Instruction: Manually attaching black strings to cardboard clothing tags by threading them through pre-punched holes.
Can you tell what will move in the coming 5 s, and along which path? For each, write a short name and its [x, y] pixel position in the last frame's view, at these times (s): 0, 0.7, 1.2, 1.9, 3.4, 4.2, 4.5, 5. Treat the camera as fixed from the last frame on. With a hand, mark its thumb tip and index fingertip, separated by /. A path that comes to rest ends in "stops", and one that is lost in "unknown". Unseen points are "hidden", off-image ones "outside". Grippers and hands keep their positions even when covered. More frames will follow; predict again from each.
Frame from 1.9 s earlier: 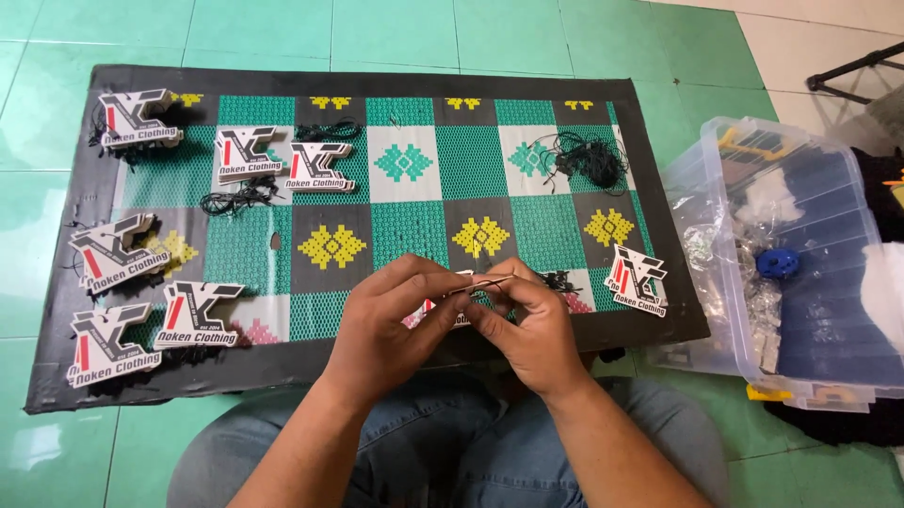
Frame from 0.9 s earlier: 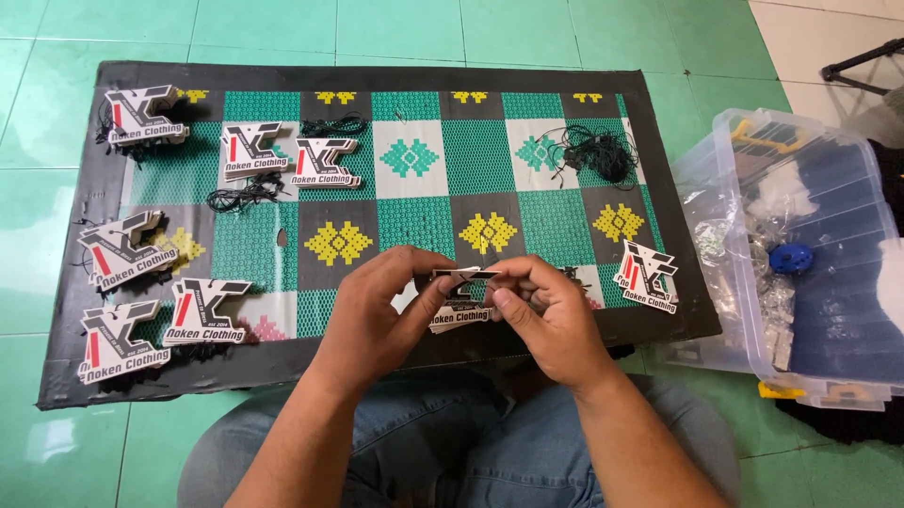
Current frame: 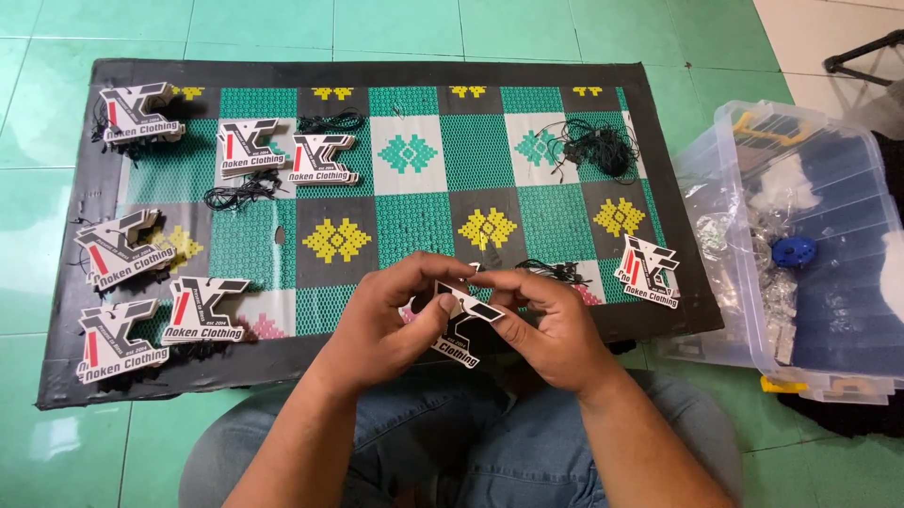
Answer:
Noken Clothing cardboard tag: [455, 322] [451, 319] [447, 313] [452, 319] [350, 300] [349, 284] stops
left hand: [443, 294]/[469, 271] [435, 295]/[460, 274] [432, 289]/[459, 275] [442, 297]/[471, 289] [343, 289]/[359, 270] [344, 272]/[349, 252] [349, 266]/[350, 240] [411, 268]/[426, 247]
right hand: [490, 306]/[478, 275] [486, 305]/[485, 323] [497, 309]/[499, 325] [518, 289]/[513, 306] [499, 272]/[491, 268] [550, 268]/[544, 249] [536, 283]/[536, 266] [541, 251]/[540, 253]

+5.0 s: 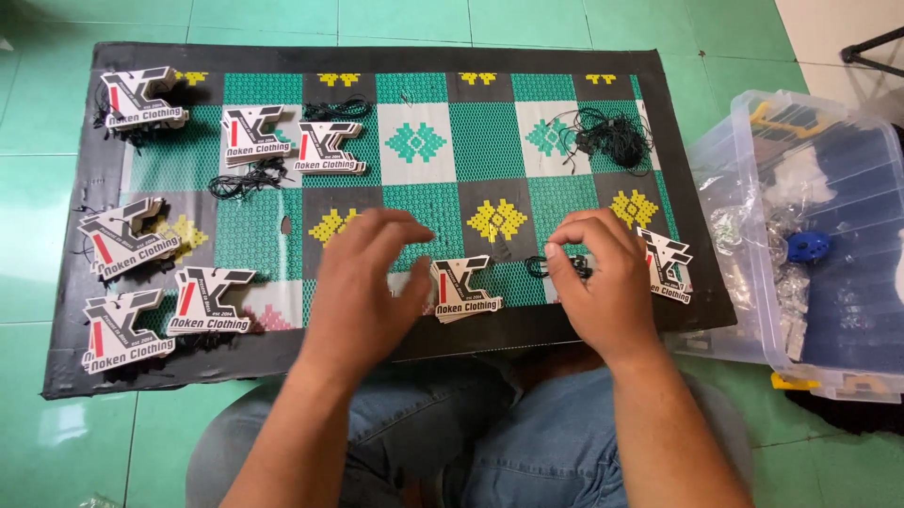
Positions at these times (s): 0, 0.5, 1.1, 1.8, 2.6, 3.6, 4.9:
Noken Clothing cardboard tag: [463, 288] [463, 288] [463, 288] [463, 288] [463, 288] [489, 268] [514, 281]
black string loop: [551, 260] [502, 258] [561, 259] [510, 259] [565, 252] [490, 284] hidden
left hand: [421, 262]/[436, 241] [489, 278]/[497, 265] [464, 268]/[473, 254] [498, 279]/[500, 266] [491, 316]/[489, 259] [468, 304]/[473, 273] [505, 310]/[508, 278]
right hand: [553, 245]/[552, 247] [510, 276]/[508, 275] [579, 242]/[575, 239] [518, 275]/[491, 287] [582, 246]/[555, 238] [499, 294]/[494, 313] [503, 290]/[509, 317]

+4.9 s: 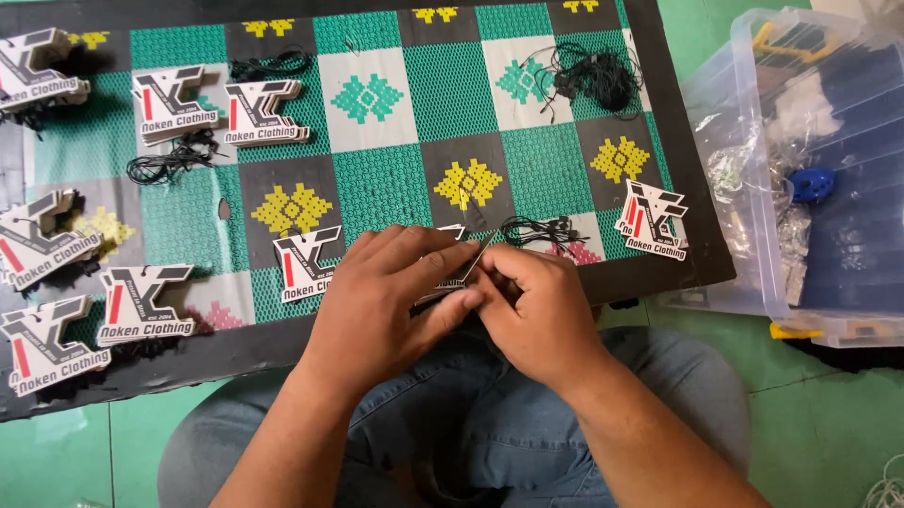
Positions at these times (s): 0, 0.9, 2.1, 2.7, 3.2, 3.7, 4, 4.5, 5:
Noken Clothing cardboard tag: [455, 278] hidden [423, 261] [415, 270] [439, 299] [438, 277] [422, 255] [428, 261] [430, 279]
black string loop: hidden hidden hidden hidden [486, 265] [458, 252] [442, 245] [418, 234] hidden
left hand: [472, 292]/[475, 254] [458, 258]/[463, 255] [437, 251]/[441, 246] [436, 261]/[437, 257] [438, 293]/[451, 283] [415, 257]/[430, 246] [405, 237]/[408, 227] [411, 242]/[413, 231] [416, 275]/[417, 252]
right hand: [472, 268]/[481, 297] [466, 265]/[461, 244] [525, 237]/[521, 236] [522, 235]/[523, 239] [510, 248]/[506, 251] [450, 286]/[457, 284] [438, 291]/[436, 283] [430, 306]/[426, 277] [425, 308]/[418, 313]

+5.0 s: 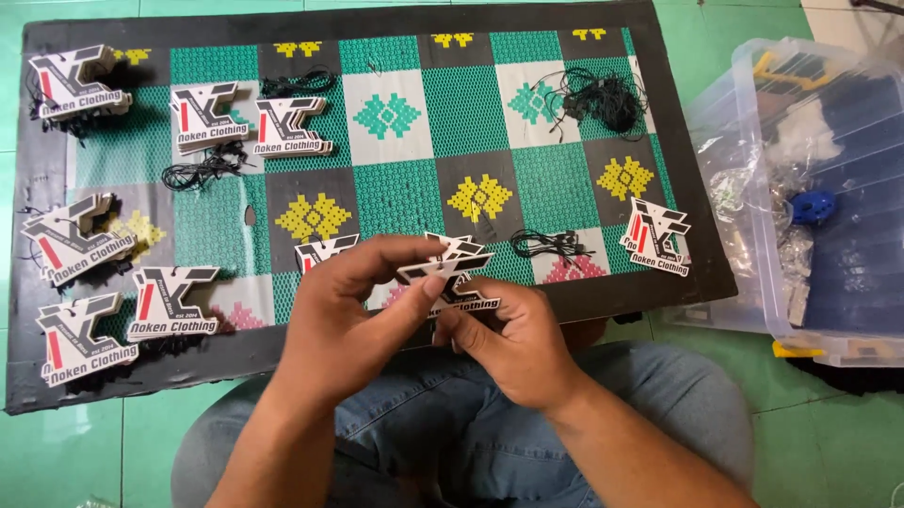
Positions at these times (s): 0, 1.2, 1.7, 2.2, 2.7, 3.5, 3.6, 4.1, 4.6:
Noken Clothing cardboard tag: [449, 285] [317, 275] [321, 277] [321, 275] [324, 277] [315, 277] stops
left hand: [434, 281]/[436, 260] [315, 262]/[303, 259] [331, 317]/[311, 216] [324, 314]/[313, 236] [321, 313]/[311, 248] [449, 327]/[458, 247] [450, 324]/[456, 250] [455, 315]/[456, 244] [453, 312]/[457, 244]
right hand: [442, 314]/[434, 318] [568, 241]/[561, 234] [545, 242]/[545, 227] [648, 184]/[796, 57] [684, 181]/[856, 53] [681, 186]/[853, 60] [680, 186]/[851, 60] [656, 187]/[763, 69] [544, 244]/[543, 235]

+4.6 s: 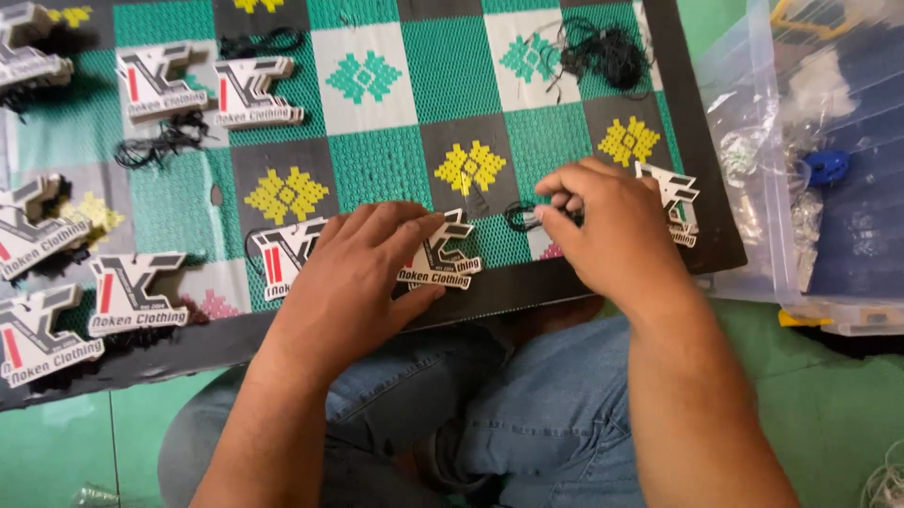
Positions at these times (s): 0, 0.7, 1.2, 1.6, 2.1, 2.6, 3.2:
Noken Clothing cardboard tag: [441, 251] [438, 251] [442, 246] [427, 283] [416, 291] [427, 299] [428, 286]
black string loop: hidden [562, 201] [568, 170] [514, 229] hidden hidden [465, 259]
left hand: [442, 290]/[443, 216] [449, 291]/[440, 207] [458, 275]/[449, 213] [463, 269]/[452, 234] [432, 244]/[428, 259] [457, 273]/[453, 280] [455, 257]/[448, 248]
right hand: [539, 214]/[538, 204] [541, 191]/[542, 199] [583, 155]/[592, 150] [482, 230]/[488, 230] [497, 232]/[484, 211] [487, 271]/[463, 230] [475, 257]/[475, 271]

